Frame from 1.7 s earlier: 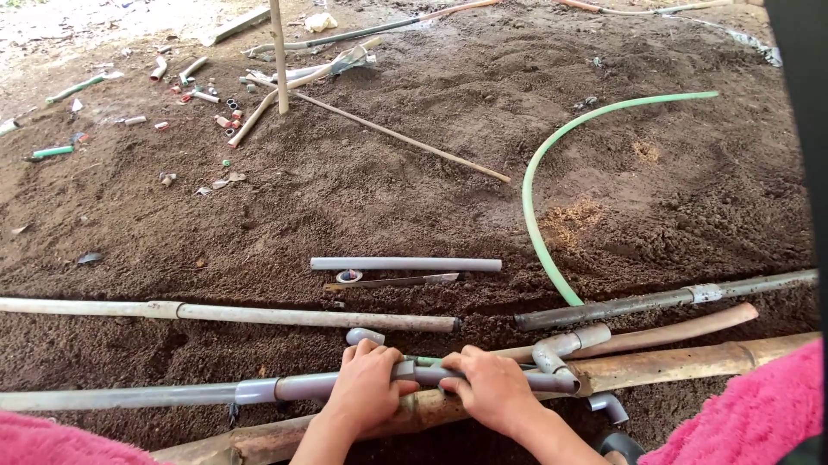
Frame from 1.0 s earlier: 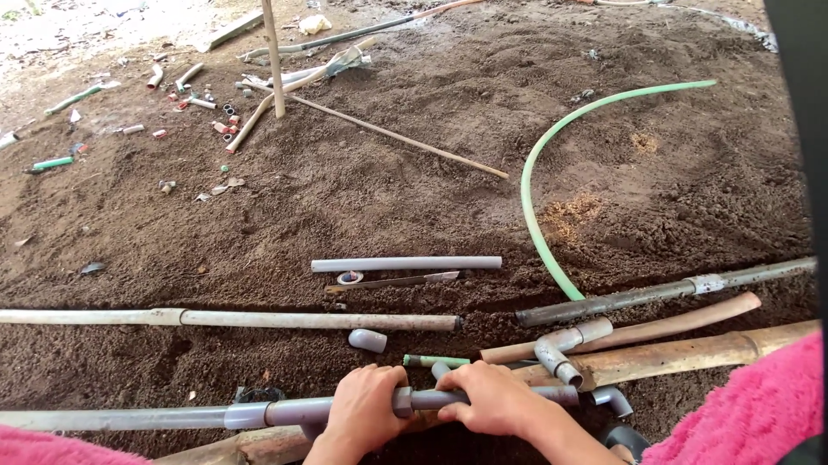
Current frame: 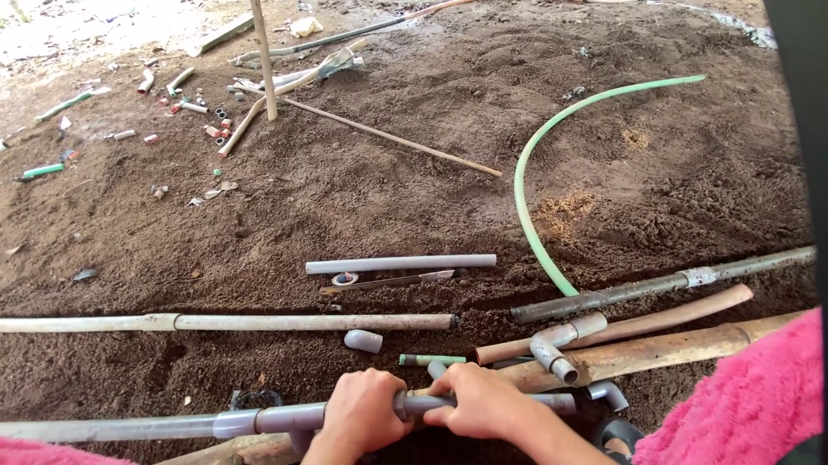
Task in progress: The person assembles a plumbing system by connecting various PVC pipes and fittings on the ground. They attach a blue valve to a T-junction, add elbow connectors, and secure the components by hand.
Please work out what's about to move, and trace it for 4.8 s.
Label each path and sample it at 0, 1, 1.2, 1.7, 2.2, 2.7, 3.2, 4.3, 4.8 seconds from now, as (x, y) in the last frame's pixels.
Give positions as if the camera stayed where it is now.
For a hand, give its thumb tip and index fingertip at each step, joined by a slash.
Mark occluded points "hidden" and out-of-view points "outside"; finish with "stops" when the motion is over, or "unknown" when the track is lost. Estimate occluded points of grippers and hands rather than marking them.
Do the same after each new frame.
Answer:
long gray PVC pipe with T-junction and blue valve: (235, 422) (241, 428) (242, 435) (237, 420) (241, 428) (236, 425) (235, 396) (222, 416) (223, 409)
short gray PVC pipe: (490, 406) (493, 417) (498, 421) (489, 397) (494, 414) (491, 395) (482, 359) (485, 394) (483, 376)
left hand: (407, 420)/(391, 411) (410, 425)/(398, 418) (409, 438)/(399, 427) (405, 418)/(394, 407) (414, 425)/(399, 419) (404, 427)/(394, 419) (400, 383)/(393, 372) (378, 414)/(375, 407) (384, 396)/(379, 391)
right hand: (439, 422)/(435, 406) (436, 424)/(436, 411) (438, 430)/(446, 420) (476, 406)/(490, 394) (495, 422)/(497, 424) (483, 397)/(483, 401) (457, 375)/(462, 355) (451, 401)/(450, 384) (429, 404)/(455, 386)

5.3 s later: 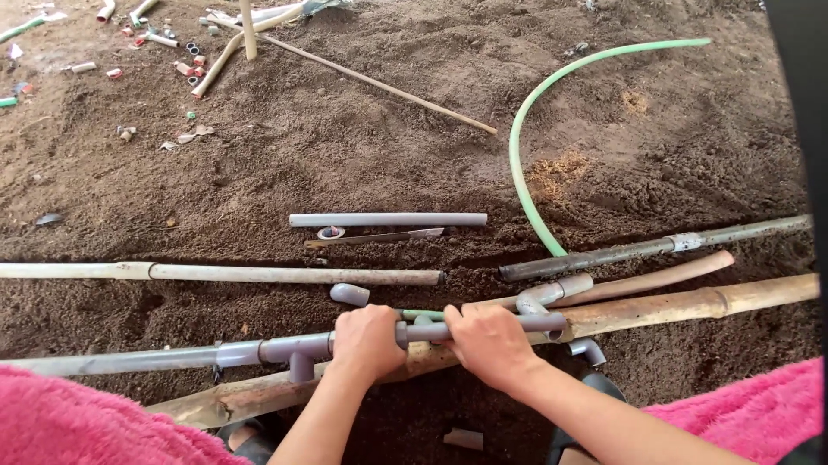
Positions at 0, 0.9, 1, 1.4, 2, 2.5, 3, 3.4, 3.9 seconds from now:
left hand: (392, 341)/(388, 341) (394, 331)/(391, 329) (395, 340)/(392, 339) (397, 339)/(399, 334) (396, 341)/(396, 336) (400, 338)/(398, 337) (390, 338)/(391, 319) stops
right hand: (453, 334)/(463, 324) (445, 331)/(444, 313) (441, 341)/(439, 321) (438, 346)/(445, 331) (433, 343)/(437, 325) (437, 342)/(444, 337) (426, 343)/(427, 320) (424, 337)/(427, 325) (426, 335)/(431, 324)

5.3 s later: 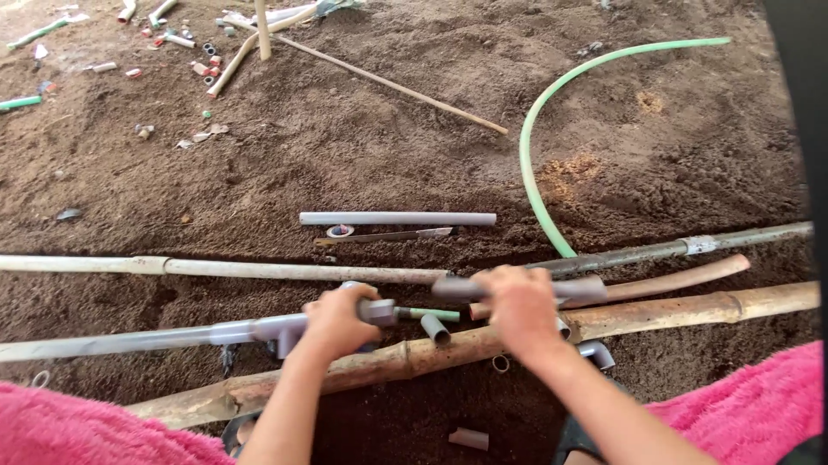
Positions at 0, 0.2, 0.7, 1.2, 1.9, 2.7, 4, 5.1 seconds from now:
short gray PVC pipe: (517, 291) (511, 266) (475, 299) (471, 300) (471, 305) (458, 306) (463, 312) (458, 321)
left hand: (374, 335)/(376, 303) (362, 322)/(362, 291) (381, 319)/(384, 295) (379, 325)/(387, 302) (378, 326)/(389, 299) (362, 333)/(370, 307) (320, 334)/(341, 336) (313, 308)/(315, 338)
right hand: (484, 299)/(478, 290) (493, 268)/(500, 255) (490, 272)/(492, 291) (481, 284)/(484, 289) (472, 289)/(479, 305) (465, 320)/(480, 304) (468, 309)/(477, 310) (451, 333)/(465, 322)

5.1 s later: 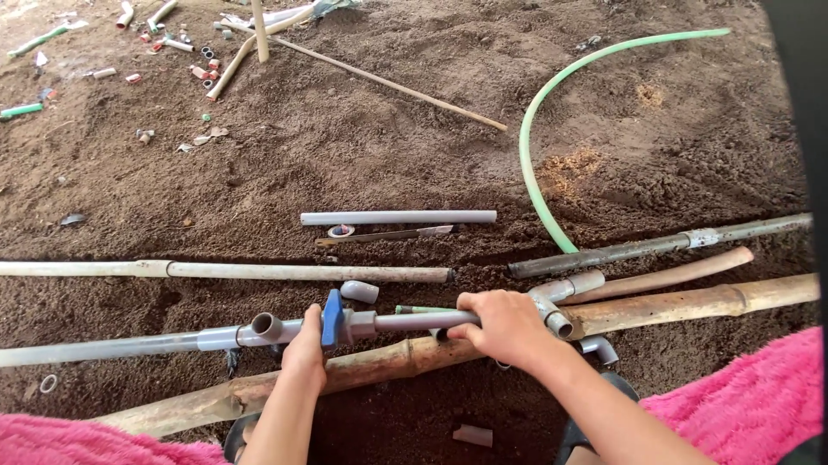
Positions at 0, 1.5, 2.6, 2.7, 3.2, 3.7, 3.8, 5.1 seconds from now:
long gray PVC pipe with T-junction and blue valve: (219, 338) (200, 358) (194, 356) (195, 357) (199, 354) (196, 354) (201, 347) (177, 346)
short gray PVC pipe: (459, 319) (441, 341) (440, 354) (441, 355) (444, 360) (443, 341) (444, 334) (425, 323)
left hand: (315, 307)/(316, 337) (297, 328)/(303, 327) (290, 330)/(303, 324) (290, 330)/(301, 325) (294, 325)/(307, 323) (291, 322)/(302, 320) (293, 314)/(303, 314) (262, 314)/(278, 316)
right hand: (452, 331)/(466, 319) (431, 348)/(443, 346) (423, 361)/(437, 373) (423, 361)/(436, 374) (423, 363)/(431, 345) (410, 352)/(433, 346) (413, 346)/(429, 330) (453, 300)/(447, 318)

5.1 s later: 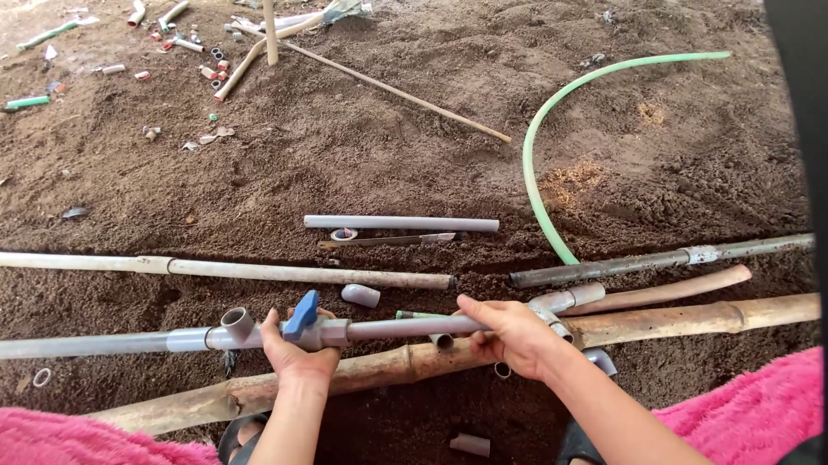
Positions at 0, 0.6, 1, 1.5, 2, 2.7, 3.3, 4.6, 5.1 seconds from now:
long gray PVC pipe with T-junction and blue valve: (188, 340) (188, 340) (186, 335) (191, 325) (182, 313) (276, 336) (285, 337) (265, 338) (261, 338)
short gray PVC pipe: (433, 325) (432, 329) (430, 328) (433, 314) (467, 286) (457, 314) (467, 318) (525, 264) (532, 278)
left hand: (271, 311)/(287, 313) (250, 334)/(298, 312) (251, 328)/(297, 308) (247, 307)/(296, 295) (239, 296)/(289, 277) (358, 314)/(393, 321) (367, 319)/(389, 324) (335, 318)/(355, 351) (361, 317)/(344, 330)
right hand: (462, 303)/(455, 321) (452, 313)/(448, 329) (451, 308)/(454, 329) (466, 292)/(463, 311) (477, 284)/(454, 301) (429, 339)/(431, 334) (439, 329)/(442, 338) (529, 284)/(531, 267) (530, 295)/(535, 275)

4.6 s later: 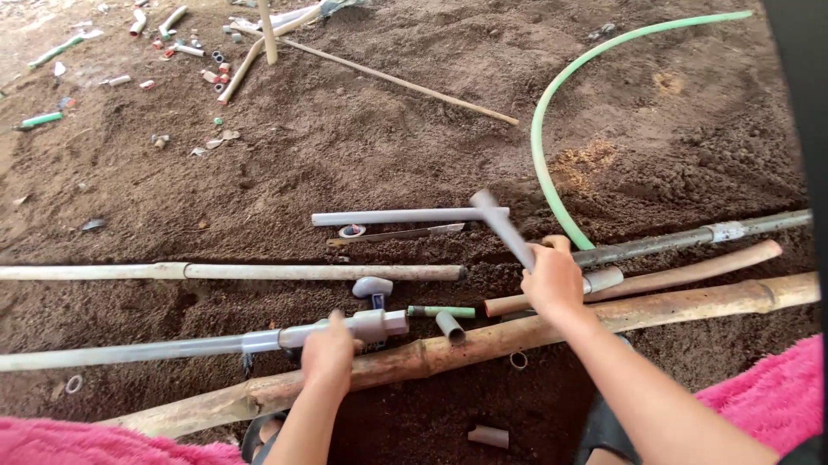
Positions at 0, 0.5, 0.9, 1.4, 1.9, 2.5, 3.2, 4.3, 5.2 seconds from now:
short gray PVC pipe: (521, 252) (530, 266) (445, 300) (482, 290) (539, 251) (547, 268) (544, 271) (546, 273) (598, 235)
long dirty dark gray pipe: (687, 238) (687, 238) (687, 238) (687, 238) (681, 242) (695, 251) (723, 236) (736, 236) (736, 228)
small gray PVC pipe stub: (450, 327) (450, 327) (447, 333) (440, 288) (432, 331) stops
left hand: (331, 317)/(354, 349) (357, 315)/(341, 328) (396, 329)/(400, 340) (393, 311)/(399, 306) (409, 321)/(419, 314) (447, 311)/(458, 303) (511, 301)/(516, 296) (526, 307)/(524, 305) (520, 294)/(522, 293)
right hand: (527, 272)/(528, 255) (528, 284)/(532, 263) (431, 326)/(458, 324) (462, 289)/(453, 302) (545, 271)/(547, 258) (563, 292)/(547, 276) (564, 298)/(546, 284) (566, 301)/(549, 286) (576, 271)/(573, 266)

